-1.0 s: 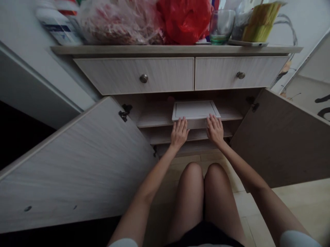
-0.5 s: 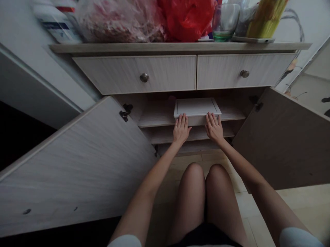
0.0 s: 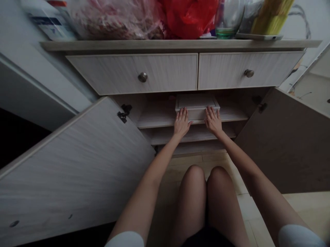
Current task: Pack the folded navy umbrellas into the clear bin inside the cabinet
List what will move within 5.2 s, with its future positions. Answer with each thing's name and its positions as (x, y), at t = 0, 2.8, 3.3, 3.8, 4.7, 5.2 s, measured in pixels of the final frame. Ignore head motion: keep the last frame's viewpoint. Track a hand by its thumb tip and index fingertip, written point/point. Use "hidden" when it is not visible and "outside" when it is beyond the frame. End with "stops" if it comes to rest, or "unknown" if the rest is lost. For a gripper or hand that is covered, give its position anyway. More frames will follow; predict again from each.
left cabinet door: (77, 175) (82, 176) (137, 156) (160, 136) (159, 127) (159, 127)
right cabinet door: (286, 145) (292, 149) (265, 143) (237, 132) (230, 123) (230, 123)
left hand: (192, 121)/(188, 110) (29, 243)/(37, 229) (133, 192)/(131, 189) (186, 140)/(186, 140) (193, 118)/(193, 118) (193, 116)/(193, 117)
right hand: (205, 120)/(205, 108) outside (277, 171)/(276, 168) (220, 138)/(221, 138) (203, 116)/(204, 118) (201, 114)/(203, 115)

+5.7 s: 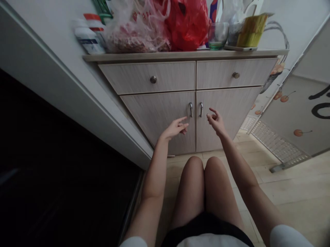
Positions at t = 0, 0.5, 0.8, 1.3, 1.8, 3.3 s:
left cabinet door: (164, 122) (164, 122) (164, 122) (164, 122) (164, 122) (101, 156)
right cabinet door: (225, 118) (225, 118) (225, 118) (225, 118) (225, 118) (277, 136)
left hand: (189, 123)/(188, 116) (178, 124)/(180, 114) (183, 128)/(184, 119) (194, 118)/(190, 111) (192, 114)/(193, 113) (82, 194)/(68, 180)
right hand: (206, 114)/(208, 108) (215, 125)/(214, 109) (212, 127)/(211, 114) (203, 115)/(203, 110) (200, 110)/(198, 112) outside

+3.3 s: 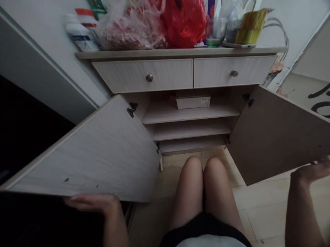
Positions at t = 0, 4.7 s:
white plastic box: (193, 100) (164, 107)
left hand: (73, 198)/(59, 183) (167, 111)/(160, 107)
right hand: outside (202, 107)/(199, 97)

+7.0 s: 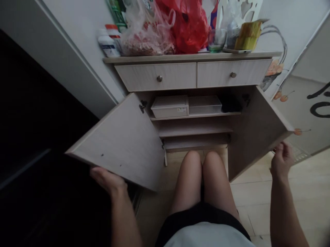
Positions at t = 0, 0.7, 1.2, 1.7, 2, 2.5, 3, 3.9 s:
left cabinet door: (137, 135) (169, 123) (168, 120) stops
right cabinet door: (252, 127) (225, 119) (223, 118) stops

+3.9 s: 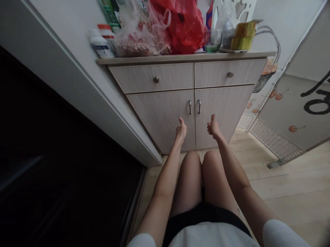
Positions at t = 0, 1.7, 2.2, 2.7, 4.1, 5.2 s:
left cabinet door: (165, 120) (142, 142) (115, 150) (109, 148) stops
right cabinet door: (222, 116) (248, 129) (269, 131) (273, 129) stops
clear plastic bin: (202, 105) (202, 105) (202, 105) (202, 105) (206, 113) (201, 145)
left hand: (181, 117)/(184, 131) (131, 160)/(129, 159) (97, 170)/(99, 170) (141, 143)/(138, 139) (190, 122)/(192, 123) unknown
right hand: (214, 113)/(211, 125) (261, 142)/(260, 142) (299, 141)/(297, 141) (272, 121)/(270, 119) (227, 118)/(226, 119) (221, 148)/(220, 145)

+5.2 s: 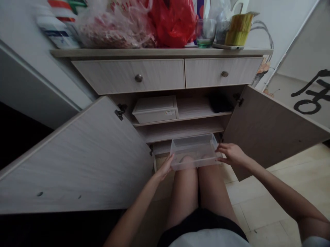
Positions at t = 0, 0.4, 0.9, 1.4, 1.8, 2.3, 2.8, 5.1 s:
folded navy umbrella: (216, 104) (215, 102) (210, 104) (204, 107) (195, 142) (190, 145) (192, 143) (192, 143)
folded navy umbrella: (222, 104) (222, 104) (222, 104) (222, 104) (222, 104) (222, 104) (221, 102) (194, 150)
right hand: (216, 154)/(216, 150) (215, 109)/(218, 106) (213, 111)/(218, 104) (212, 113)/(212, 109) (210, 140)/(204, 135) (205, 145)/(199, 139) (217, 110)/(219, 107) (211, 124)/(211, 122)

